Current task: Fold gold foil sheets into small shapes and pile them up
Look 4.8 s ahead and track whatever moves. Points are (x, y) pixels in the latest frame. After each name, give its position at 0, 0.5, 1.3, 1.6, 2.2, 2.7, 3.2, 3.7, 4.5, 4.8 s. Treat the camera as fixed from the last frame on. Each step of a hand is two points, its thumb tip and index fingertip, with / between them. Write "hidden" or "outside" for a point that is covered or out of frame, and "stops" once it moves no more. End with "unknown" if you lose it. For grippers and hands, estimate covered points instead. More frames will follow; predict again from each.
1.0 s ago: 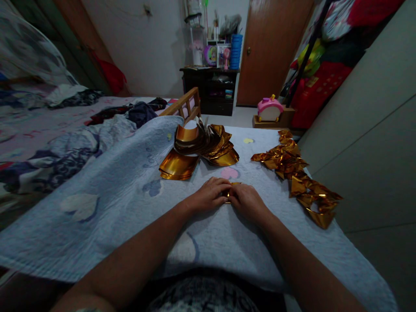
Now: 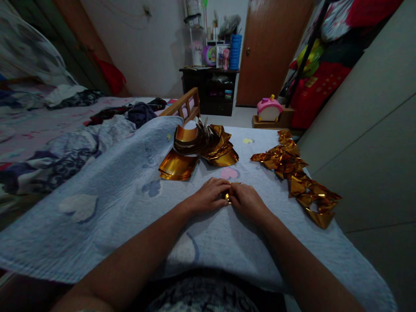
left hand: (228, 204)/(235, 192) (228, 203)/(236, 191) (228, 203)/(236, 191) (227, 203)/(235, 191) (227, 204)/(234, 190) (225, 201)/(224, 193) (222, 195)/(227, 195) (224, 196)/(228, 197) (226, 199)/(227, 198) (227, 198)/(226, 198)
right hand: (232, 195)/(230, 197) (232, 198)/(231, 199) (230, 197)/(231, 193) (231, 198)/(236, 192) (244, 192)/(243, 191) (240, 184)/(238, 188) (242, 189)/(241, 190) (237, 191)/(230, 192) (232, 194)/(226, 195) (227, 196)/(227, 196)

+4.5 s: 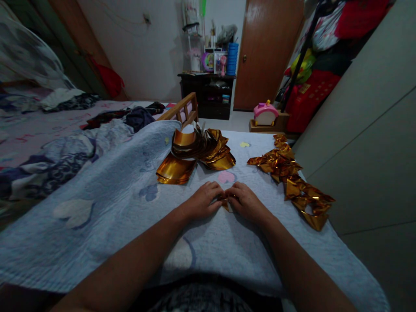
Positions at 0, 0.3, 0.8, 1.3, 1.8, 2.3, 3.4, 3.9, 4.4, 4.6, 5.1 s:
small folded gold foil sheet: (226, 201) (223, 199) (223, 199) (225, 200) (225, 202) (228, 198) (230, 199) (231, 194) (232, 191) stops
left hand: (223, 203)/(224, 202) (224, 202)/(223, 201) (220, 199)/(223, 200) (220, 199)/(223, 200) (221, 199)/(224, 200) (221, 201)/(224, 200) (221, 202)/(225, 202) (218, 202)/(227, 196) (218, 202)/(228, 195) (222, 204)/(227, 199) (228, 209)/(230, 202)
right hand: (229, 197)/(224, 198) (225, 200)/(224, 199) (222, 200)/(224, 197) (223, 202)/(224, 197) (228, 206)/(225, 198) (235, 191)/(232, 193) (237, 195)/(237, 194) (240, 189)/(239, 190) stops

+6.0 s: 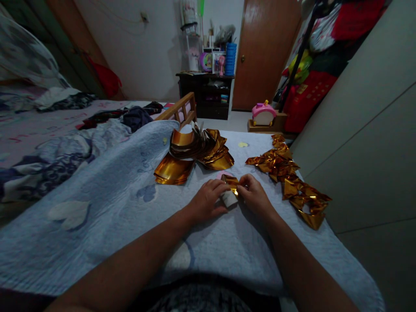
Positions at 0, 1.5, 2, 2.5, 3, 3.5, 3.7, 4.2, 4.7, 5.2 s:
left hand: (229, 210)/(232, 191) (229, 205)/(228, 205) (228, 202)/(227, 200) stops
right hand: (238, 187)/(240, 185) (232, 207)/(232, 206) (232, 204)/(233, 202) (237, 199)/(234, 199) (231, 203)/(232, 200) stops

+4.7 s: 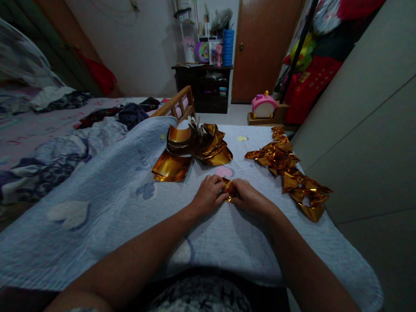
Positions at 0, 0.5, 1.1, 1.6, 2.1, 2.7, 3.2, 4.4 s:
left hand: (228, 196)/(226, 195) (229, 196)/(227, 194) (227, 199)/(228, 196) (223, 197)/(228, 196) (222, 198)/(228, 196) (226, 198)/(227, 196) (222, 196)/(227, 195) (209, 193)/(220, 183)

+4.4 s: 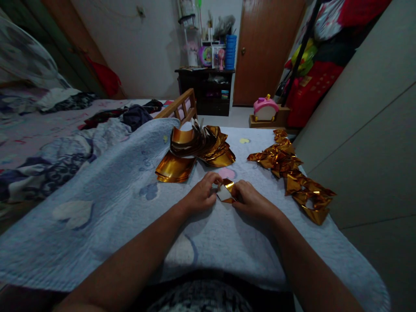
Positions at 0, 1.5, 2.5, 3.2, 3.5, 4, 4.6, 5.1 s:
left hand: (212, 195)/(224, 185) (221, 191)/(223, 193) (222, 186)/(218, 188) (222, 185)/(220, 187) (226, 187)/(223, 190) (221, 186)/(223, 180) (219, 188)/(221, 190) (216, 187)/(218, 188)
right hand: (236, 201)/(235, 198) (239, 195)/(234, 196) (237, 188)/(239, 193) (236, 187)/(235, 189) (235, 187)/(235, 190) (237, 184)/(238, 184) (234, 186)/(229, 188) (222, 185)/(229, 185)

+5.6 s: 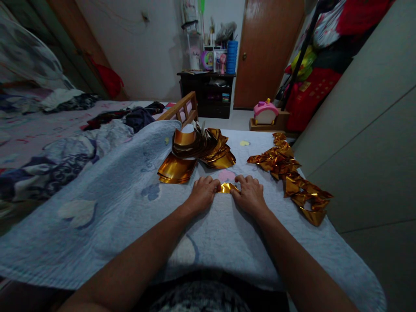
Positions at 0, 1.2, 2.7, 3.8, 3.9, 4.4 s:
right hand: (232, 189)/(235, 182) (234, 190)/(232, 189) (236, 191)/(234, 191) stops

